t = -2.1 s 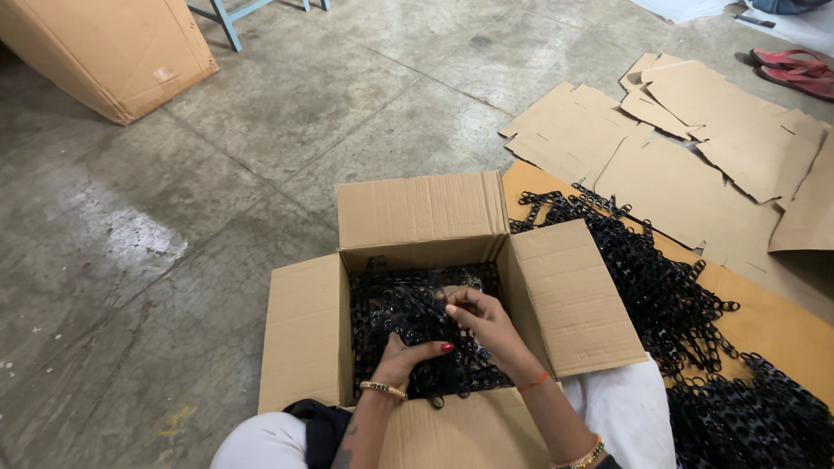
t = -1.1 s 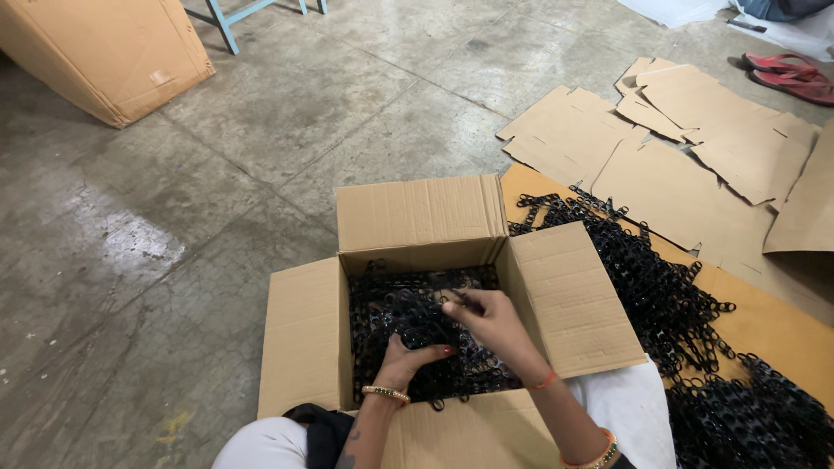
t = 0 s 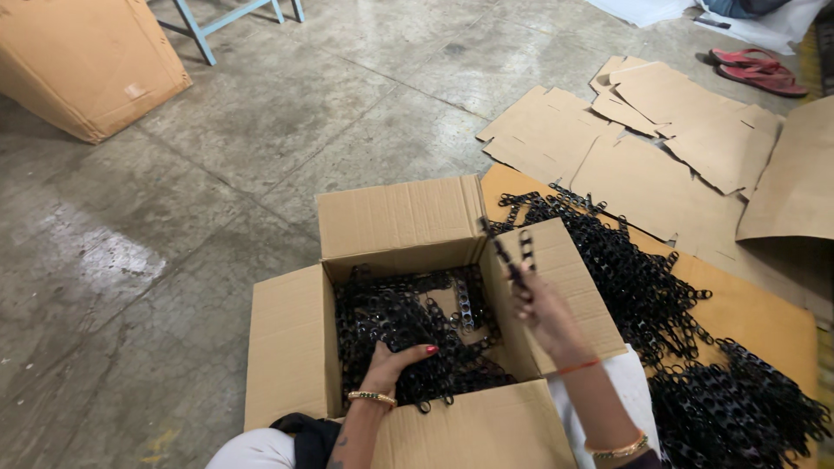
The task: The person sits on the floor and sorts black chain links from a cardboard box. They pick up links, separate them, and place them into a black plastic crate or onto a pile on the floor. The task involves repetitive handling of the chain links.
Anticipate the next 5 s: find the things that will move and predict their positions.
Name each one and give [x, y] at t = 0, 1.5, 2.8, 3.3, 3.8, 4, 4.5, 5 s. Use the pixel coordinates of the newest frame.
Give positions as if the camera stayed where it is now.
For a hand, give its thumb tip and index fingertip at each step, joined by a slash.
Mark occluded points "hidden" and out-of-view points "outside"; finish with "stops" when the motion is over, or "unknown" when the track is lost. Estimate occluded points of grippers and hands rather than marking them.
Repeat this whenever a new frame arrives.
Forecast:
black chain link strips: hidden hidden [444, 322] [447, 329] [449, 330] [461, 322] [611, 250] hidden
left hand: [429, 352]/[415, 332] [433, 348]/[403, 333] [416, 338]/[407, 319] [415, 348]/[415, 327] [408, 338]/[399, 318] [408, 337]/[403, 317] [413, 339]/[410, 317] [412, 341]/[406, 324]
right hand: [526, 268]/[509, 278] [483, 282]/[476, 275] [438, 339]/[446, 333] [439, 336]/[440, 329] [436, 336]/[434, 337] [463, 318]/[455, 319] [602, 250]/[622, 223] [425, 342]/[428, 333]

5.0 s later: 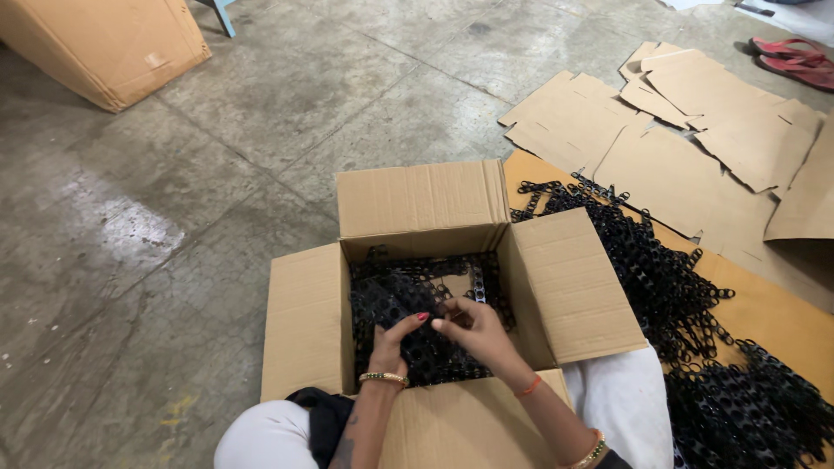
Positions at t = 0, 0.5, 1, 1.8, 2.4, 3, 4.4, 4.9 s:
black chain link strips: [443, 310] [449, 303] [470, 290] [633, 234] hidden hidden hidden hidden
black chain link strips: hidden hidden hidden hidden [464, 305] [458, 306] [536, 264] hidden
left hand: [423, 321]/[417, 305] [428, 320]/[417, 302] [433, 327]/[432, 308] [429, 320]/[416, 305] [428, 318]/[433, 305] [436, 330]/[430, 314] [424, 312]/[407, 308] [438, 329]/[428, 313]
right hand: [435, 323]/[439, 314] [455, 305]/[456, 305] [481, 290]/[473, 293] [630, 238]/[639, 223] [461, 316]/[458, 313] [463, 320]/[458, 302] [533, 259]/[524, 259] [534, 255]/[551, 239]

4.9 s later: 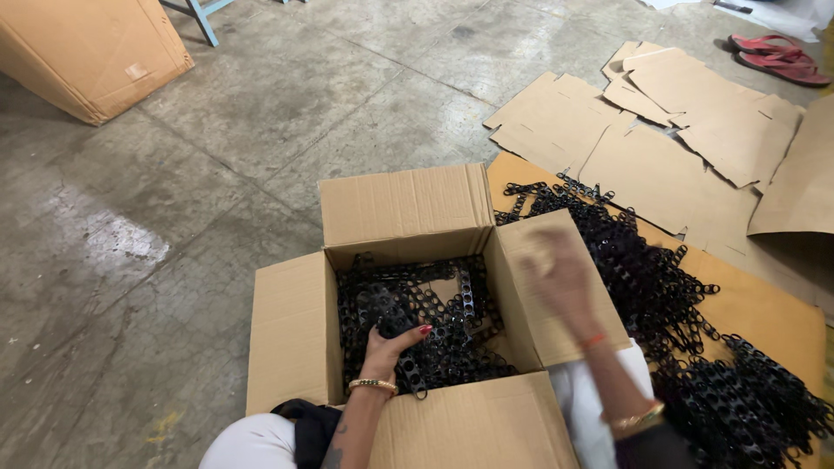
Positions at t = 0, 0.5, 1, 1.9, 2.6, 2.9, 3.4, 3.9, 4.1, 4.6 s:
bunch of black chain links: [391, 326] [408, 319] [393, 322] [400, 322] [398, 330] [396, 330] [405, 331] [400, 329] [392, 325] [399, 319]
black chain link strips: hidden [438, 304] [463, 286] hidden hidden hidden hidden hidden hidden hidden
black chain link strips: hidden hidden hidden hidden [437, 329] [434, 329] [547, 249] hidden hidden hidden
left hand: [425, 333]/[415, 318] [432, 335]/[421, 309] [414, 323]/[399, 310] [418, 322]/[395, 315] [423, 330]/[407, 314] [423, 330]/[408, 313] [430, 331]/[416, 314] [417, 328]/[413, 311] [408, 319]/[402, 304] [418, 325]/[407, 306]
right hand: [518, 256]/[534, 240] [428, 312]/[429, 310] [458, 297]/[453, 284] [411, 360]/[419, 317] [435, 332]/[427, 318] [437, 331]/[430, 316] [548, 273]/[550, 258] [476, 305]/[480, 289] [406, 365]/[415, 309] [426, 340]/[424, 318]

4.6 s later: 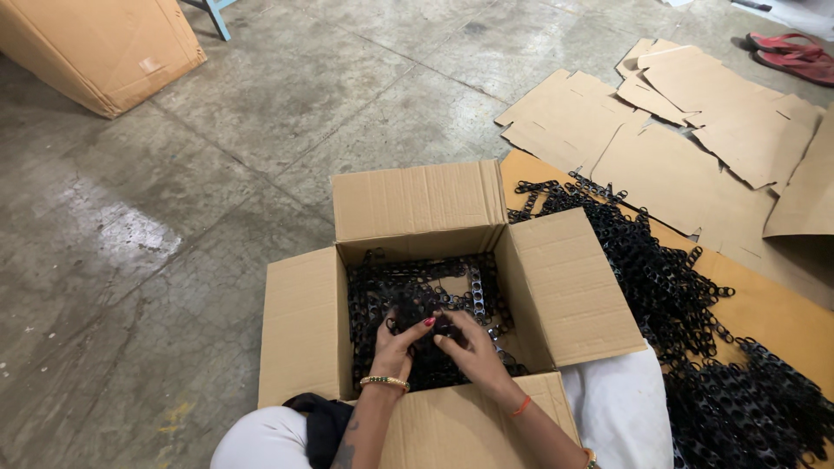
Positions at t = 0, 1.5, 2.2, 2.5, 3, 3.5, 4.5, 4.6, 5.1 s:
black chain link strips: [446, 328] [630, 245] hidden hidden hidden hidden hidden hidden hidden
black chain link strips: hidden hidden [448, 308] [500, 308] hidden hidden hidden hidden hidden
black chain link strips: hidden hidden hidden hidden hidden hidden [448, 334] [449, 335] [497, 300]
right hand: [437, 338]/[435, 317] [616, 245]/[643, 229] [448, 327]/[444, 322] [495, 306]/[494, 292] [560, 265]/[566, 252] [443, 332]/[441, 315] [436, 354]/[438, 319] [438, 350]/[440, 320] [495, 306]/[497, 292]

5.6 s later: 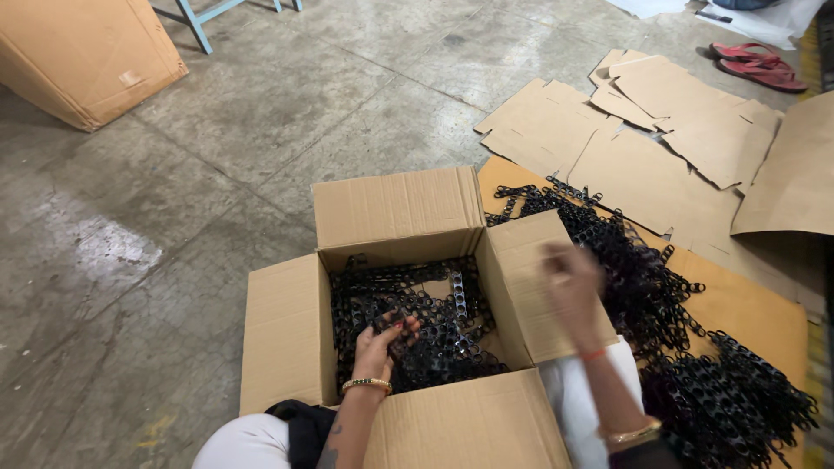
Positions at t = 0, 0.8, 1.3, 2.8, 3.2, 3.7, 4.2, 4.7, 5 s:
bunch of black chain links: hidden hidden hidden [422, 319] [403, 307] [395, 304] [386, 306] stops
left hand: [399, 323]/[399, 313] [403, 329]/[401, 315] [390, 329]/[376, 309] [406, 344]/[402, 303] [384, 305]/[374, 284] [427, 321]/[401, 300] [414, 319]/[395, 305] [411, 320]/[395, 305] [406, 319]/[380, 301]
right hand: [545, 259]/[546, 247] [479, 304]/[478, 289] [521, 279]/[528, 257] [445, 333]/[438, 301] [430, 288]/[429, 286] [427, 285]/[403, 290] [428, 329]/[422, 322] [437, 319]/[436, 320] [440, 329]/[441, 311]

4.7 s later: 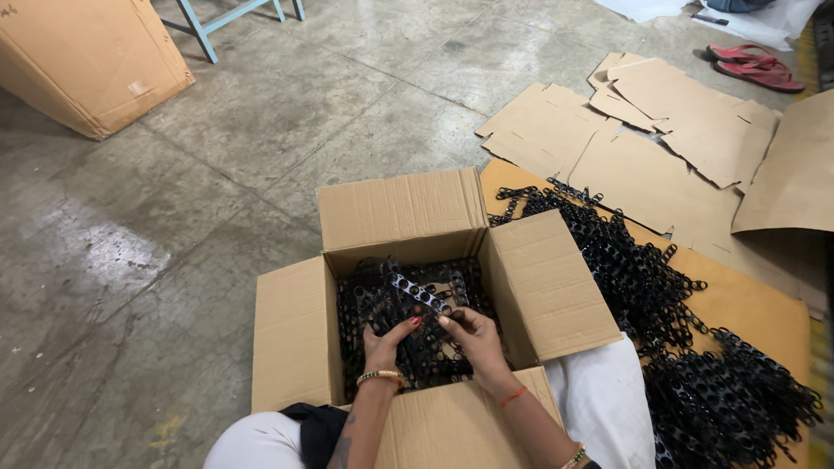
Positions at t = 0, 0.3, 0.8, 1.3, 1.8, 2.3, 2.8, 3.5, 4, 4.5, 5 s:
bunch of black chain links: [391, 306] [389, 306] [388, 304] [413, 310] [409, 313] [402, 312] [408, 312] [400, 318] [391, 312] [405, 316] [401, 313]
black chain link strips: [421, 294] [431, 302] [547, 262] hidden hidden hidden hidden hidden hidden hidden hidden
black chain link strips: hidden hidden hidden hidden [454, 302] [603, 245] hidden hidden hidden hidden hidden
black chain link strips: hidden hidden hidden hidden hidden hidden [442, 296] [621, 223] hidden hidden hidden
black chain link strips: hidden hidden hidden hidden hidden hidden hidden hidden [432, 304] [440, 322] [594, 256]
left hand: [416, 321]/[400, 307] [412, 321]/[386, 302] [415, 319]/[400, 303] [434, 334]/[422, 308] [431, 326]/[418, 308] [422, 323]/[412, 311] [438, 336]/[423, 313] [416, 326]/[416, 311] [411, 319]/[409, 304] [417, 319]/[409, 307] [408, 319]/[409, 306]
right hand: [442, 321]/[441, 322] [445, 330]/[446, 312] [566, 262]/[573, 249] [470, 299]/[468, 289] [453, 311]/[449, 305] [610, 239]/[612, 231] [426, 305]/[428, 294] [626, 225]/[621, 238] [426, 336]/[425, 325] [437, 332]/[435, 325] [593, 237]/[594, 240]

